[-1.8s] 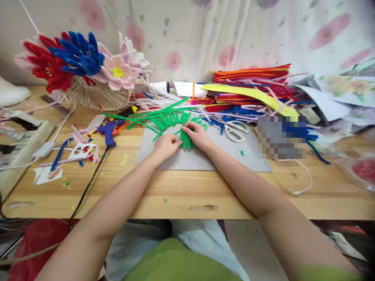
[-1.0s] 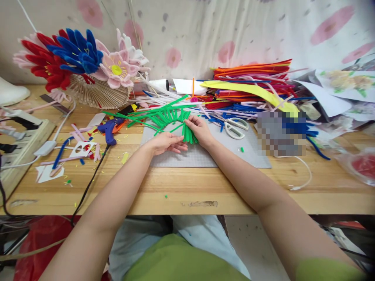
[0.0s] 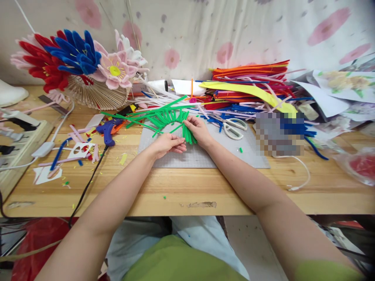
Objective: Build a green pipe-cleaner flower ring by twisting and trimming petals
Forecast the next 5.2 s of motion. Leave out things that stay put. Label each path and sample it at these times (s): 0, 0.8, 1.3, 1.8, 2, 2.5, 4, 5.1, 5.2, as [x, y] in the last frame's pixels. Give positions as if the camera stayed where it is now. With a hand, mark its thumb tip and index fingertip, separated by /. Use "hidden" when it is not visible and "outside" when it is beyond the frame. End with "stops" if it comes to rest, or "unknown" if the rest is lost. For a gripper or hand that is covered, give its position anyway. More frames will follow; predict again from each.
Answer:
left hand: [188, 139]/[184, 144] [178, 138]/[175, 136] [175, 137]/[173, 138] [175, 135]/[173, 137] [175, 135]/[173, 136] [174, 134]/[174, 135] [182, 139]/[178, 137] stops
right hand: [183, 120]/[187, 123] [176, 134]/[178, 132] [177, 135]/[175, 136] [177, 135]/[172, 135] [176, 135]/[173, 134] [176, 139]/[176, 133] [177, 135]/[176, 135] [177, 132]/[180, 123] [178, 131]/[178, 127]

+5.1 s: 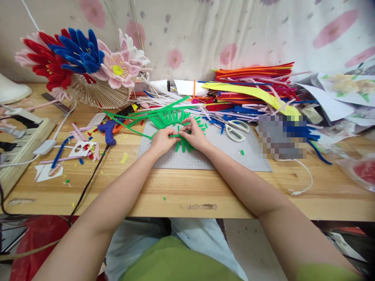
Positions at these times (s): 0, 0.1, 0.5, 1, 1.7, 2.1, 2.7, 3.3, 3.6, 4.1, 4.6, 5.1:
left hand: [180, 139]/[177, 139] [181, 139]/[178, 138] [178, 132]/[176, 136] [178, 134]/[177, 131] [178, 134]/[175, 135] [176, 136]/[175, 138] [175, 139]/[172, 142] [175, 139]/[171, 142] [173, 139]/[170, 142] [175, 140]/[171, 142] [173, 139]/[170, 140] [177, 137]/[173, 144]
right hand: [179, 132]/[181, 124] [179, 131]/[180, 127] [177, 137]/[172, 131] [178, 138]/[173, 126] [179, 137]/[171, 125] [182, 137]/[181, 123] [172, 148]/[172, 131] [185, 130]/[190, 115] [182, 142]/[184, 126] [182, 134]/[184, 121] [176, 139]/[177, 126] [184, 137]/[179, 133]

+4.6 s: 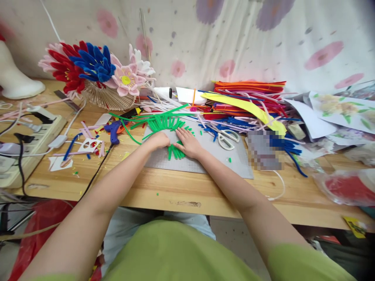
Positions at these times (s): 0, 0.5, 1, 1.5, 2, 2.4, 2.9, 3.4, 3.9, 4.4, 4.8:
white-handled scissors: [224, 137] [224, 137] [222, 137] [222, 136] [228, 138] [234, 131] [234, 123] [192, 150] [192, 150] [193, 148] [191, 145]
left hand: [171, 143]/[168, 143] [174, 141]/[170, 147] [173, 144]/[166, 148] [172, 146]/[171, 147] [169, 144]/[172, 143] [169, 147]/[172, 148] [167, 142]/[173, 136] [171, 142]/[174, 138] [176, 144]/[174, 142] [178, 144]/[175, 142] [177, 144]/[177, 140]
right hand: [173, 143]/[175, 131] [180, 142]/[176, 138] [225, 135]/[226, 132] [223, 140]/[226, 137] [226, 142]/[229, 139] [237, 131]/[236, 123] [233, 130]/[235, 126] [188, 157]/[194, 159] [187, 158]/[193, 161] [187, 154]/[196, 158] [186, 149]/[194, 155]

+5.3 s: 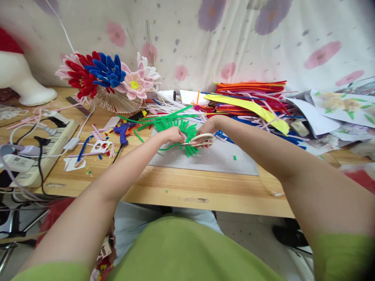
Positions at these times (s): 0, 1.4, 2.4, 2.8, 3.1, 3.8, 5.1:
green pipe-cleaner flower ring: [180, 134] [190, 140] [176, 141] stops
white-handled scissors: [197, 141] [213, 154] [219, 129] stops
left hand: [184, 144]/[183, 143] [197, 148]/[192, 149] [177, 152]/[174, 141] [175, 152]/[175, 145] [175, 152]/[176, 152] [181, 156]/[184, 151] [185, 153]/[184, 145]
right hand: [191, 146]/[196, 147] [218, 161]/[213, 157] [186, 147]/[185, 135] [186, 149]/[182, 142] [189, 150]/[181, 154] [190, 154]/[185, 148] [198, 147]/[192, 144]

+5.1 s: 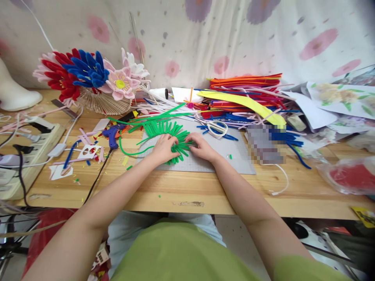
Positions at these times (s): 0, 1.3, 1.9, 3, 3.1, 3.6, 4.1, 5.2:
green pipe-cleaner flower ring: [169, 140] [170, 140] [170, 142] [171, 148] [170, 149] [170, 150] stops
left hand: [179, 154]/[178, 145] [179, 155]/[183, 147] [175, 158]/[181, 150] [171, 146]/[179, 138] [170, 146]/[178, 139] [170, 143]/[175, 134] [169, 143]/[175, 135] [162, 141]/[158, 125]
right hand: [192, 147]/[185, 145] [194, 144]/[186, 143] [191, 143]/[178, 134] [185, 134]/[177, 129] [182, 133]/[175, 130] [184, 136]/[178, 135] [177, 133]/[171, 130] [175, 132]/[175, 124]

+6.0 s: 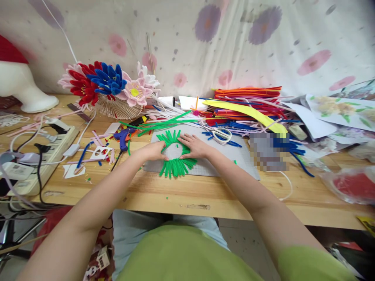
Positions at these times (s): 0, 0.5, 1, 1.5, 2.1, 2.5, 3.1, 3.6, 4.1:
green pipe-cleaner flower ring: [175, 154] [175, 145] [173, 139] [173, 138] [177, 135] [179, 135] [183, 135] [176, 135] [177, 134]
long green pipe cleaner: hidden [162, 122] [162, 122] [161, 122] [173, 94] [172, 137] [176, 135] [208, 170] [211, 173]
left hand: [167, 160]/[166, 149] [161, 137]/[161, 138] [160, 137]/[156, 132] [173, 149]/[173, 141] [190, 149]/[186, 139] [169, 137]/[169, 129] [167, 122]/[167, 128] [187, 142]/[188, 142] [184, 142]/[182, 143]
right hand: [180, 160]/[177, 139] [184, 141]/[184, 128] [196, 133]/[194, 131] [187, 120]/[186, 120] [197, 105]/[195, 108] [194, 140]/[193, 141] [200, 147]/[200, 148] [187, 133]/[188, 138] [187, 139]/[186, 138]

